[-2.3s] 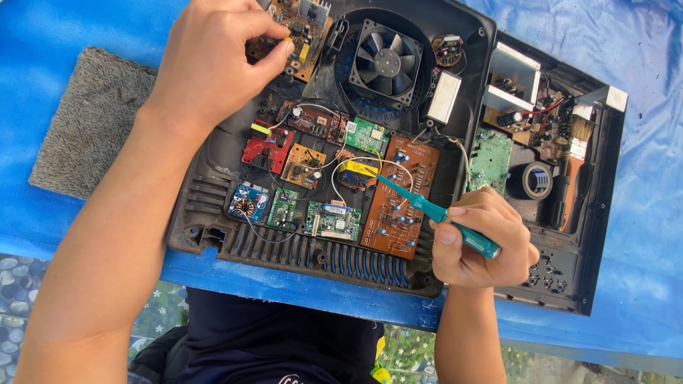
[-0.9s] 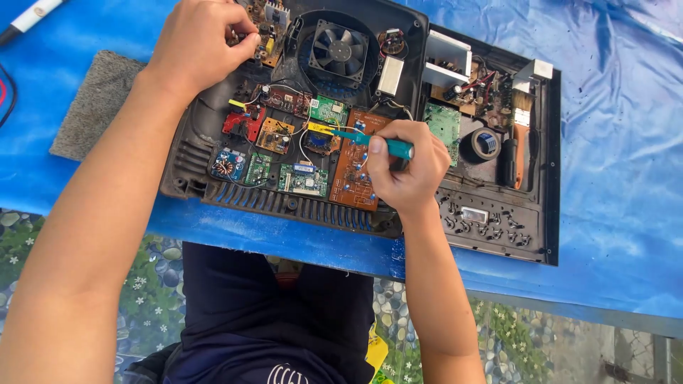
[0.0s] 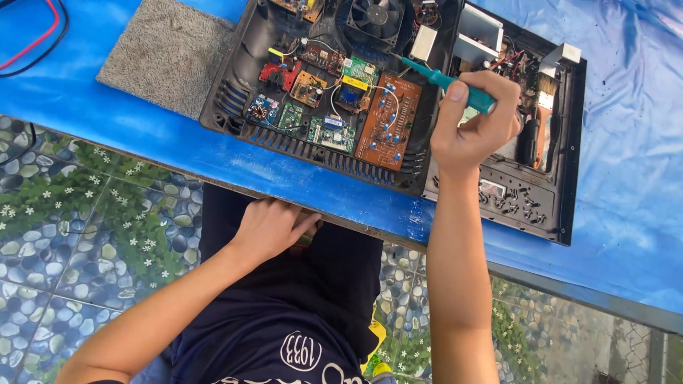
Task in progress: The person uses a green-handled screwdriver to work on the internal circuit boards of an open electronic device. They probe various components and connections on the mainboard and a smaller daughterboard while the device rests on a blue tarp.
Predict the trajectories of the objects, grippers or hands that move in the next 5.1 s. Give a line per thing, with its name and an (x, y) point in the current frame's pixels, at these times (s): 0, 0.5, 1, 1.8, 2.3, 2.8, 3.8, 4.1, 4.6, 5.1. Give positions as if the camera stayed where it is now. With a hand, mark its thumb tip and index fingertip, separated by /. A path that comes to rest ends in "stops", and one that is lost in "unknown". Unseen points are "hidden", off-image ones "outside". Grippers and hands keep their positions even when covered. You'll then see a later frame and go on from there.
green-handled screwdriver: (443, 81) (462, 87) (458, 88) (457, 89) (454, 92) (447, 89) outside outside outside outside
left hand: (313, 216)/(299, 200) (319, 214)/(311, 204) (311, 214)/(312, 202) (312, 211)/(313, 212) (317, 210)/(313, 219) (310, 217)/(307, 208) outside outside outside outside
right hand: (460, 82)/(467, 79) (487, 90)/(485, 85) (484, 93)/(491, 89) (481, 91)/(487, 87) (475, 94)/(483, 92) (470, 91)/(477, 88) outside outside outside (389, 9)/outside

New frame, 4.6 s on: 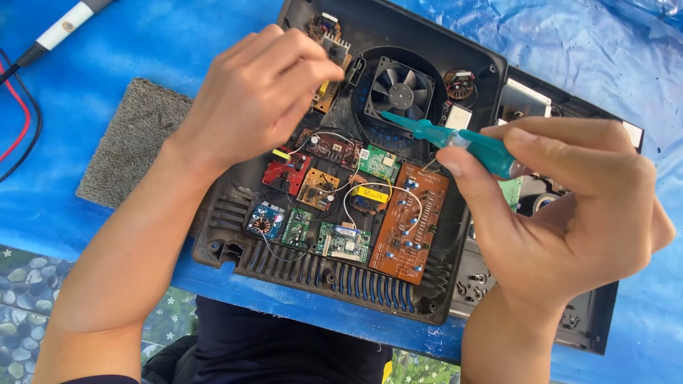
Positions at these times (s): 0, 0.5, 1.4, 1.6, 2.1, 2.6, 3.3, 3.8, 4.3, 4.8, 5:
green-handled screwdriver: (450, 140) (422, 147) (415, 143) (420, 141) (421, 142) (417, 142) (431, 128) (438, 126) (519, 163) (452, 143) (445, 141)
left hand: (316, 66)/(335, 75) (346, 116)/(361, 108) (342, 109)/(340, 106) (341, 106)/(336, 103) (334, 106)/(334, 101) (332, 105)/(331, 99) (340, 115)/(335, 102) (336, 107)/(333, 105) (293, 60)/(272, 83) (278, 34)/(244, 67) (291, 39)/(268, 42)
right hand: (445, 143)/(534, 149) (423, 161)/(505, 156) (424, 158)/(507, 158) (437, 155)/(516, 155) (440, 155)/(528, 161) (437, 155)/(524, 161) (463, 135)/(549, 138) (471, 134)/(558, 135) (557, 154)/(665, 129) (452, 133)/(489, 117) (446, 129)/(479, 117)

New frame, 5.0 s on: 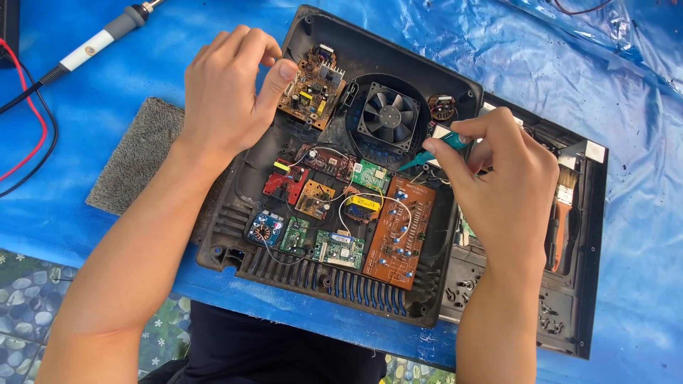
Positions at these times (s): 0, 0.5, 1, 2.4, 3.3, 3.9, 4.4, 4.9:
left hand: (296, 64)/(274, 66) (296, 65)/(278, 46) stops

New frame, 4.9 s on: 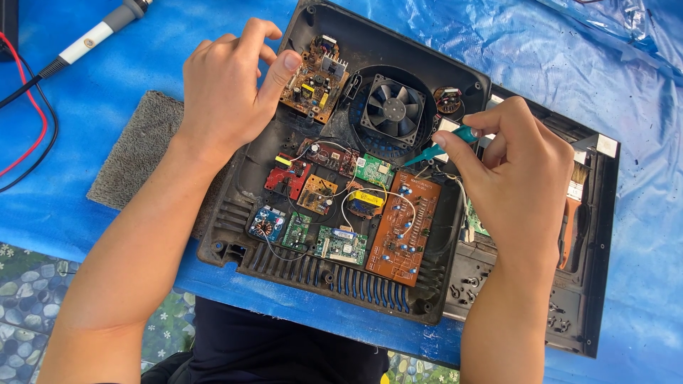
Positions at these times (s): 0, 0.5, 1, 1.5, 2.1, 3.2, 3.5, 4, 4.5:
right hand: (440, 134)/(474, 126) (443, 136)/(476, 126) (443, 136)/(476, 126) (442, 132)/(475, 124) (443, 131)/(478, 123) (443, 130)/(476, 125) (446, 129)/(479, 121) (448, 128)/(483, 120) (451, 128)/(487, 119)

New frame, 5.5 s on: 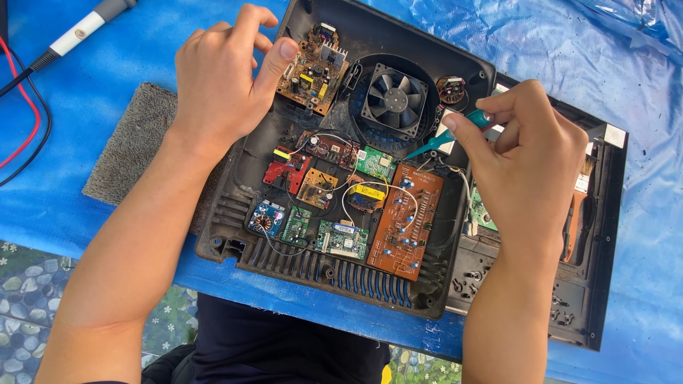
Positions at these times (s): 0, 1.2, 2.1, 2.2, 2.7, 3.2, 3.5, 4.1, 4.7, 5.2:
green-handled screwdriver: (447, 137) (430, 140) (483, 131) (489, 134) (454, 127) (289, 148) (295, 143) (309, 145) (358, 137) (319, 147)
left hand: (294, 43)/(273, 22) (293, 44)/(275, 15) (294, 43)/(270, 24) (294, 45)/(270, 24) (297, 47)/(269, 23) (296, 53)/(267, 30) (278, 49)/(264, 32) (276, 52)/(265, 34) (269, 51)/(264, 35) (271, 60)/(268, 31)
right hand: (450, 115)/(485, 108) (427, 130)/(453, 115) (537, 100)/(562, 82) (551, 97)/(572, 83) (518, 111)/(541, 94) (342, 180)/(376, 190) (334, 170)/(326, 131) (349, 171)/(339, 135) (403, 167)/(386, 130) (365, 149)/(349, 149)

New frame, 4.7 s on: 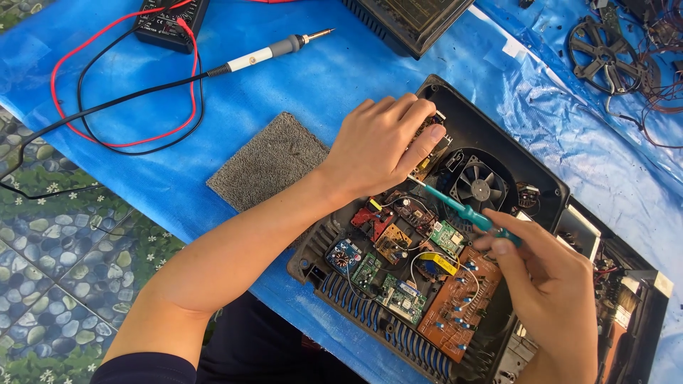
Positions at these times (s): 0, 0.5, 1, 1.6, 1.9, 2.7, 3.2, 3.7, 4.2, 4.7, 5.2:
green-handled screwdriver: (464, 211) (427, 208) (447, 210) (439, 206) (445, 209) (489, 219) (506, 214) (513, 208) (525, 213) (518, 217) (518, 214)
left hand: (437, 129)/(429, 115) (449, 139)/(439, 115) (444, 135)/(436, 115) (442, 136)/(427, 124) (440, 135)/(426, 125) (450, 131)/(399, 158) (459, 184)/(430, 189) (459, 177)/(440, 180) (463, 171)/(467, 169) (461, 188)/(465, 183) (458, 191)/(457, 190)
right hand: (500, 249)/(493, 214) (472, 224)/(451, 218) (491, 226)/(473, 219) (468, 238)/(476, 209) (471, 242)/(483, 217) (522, 256)/(540, 232) (533, 250)/(550, 227) (538, 243)/(558, 223) (555, 249)/(573, 230) (569, 241)/(560, 226) (566, 236)/(556, 220)

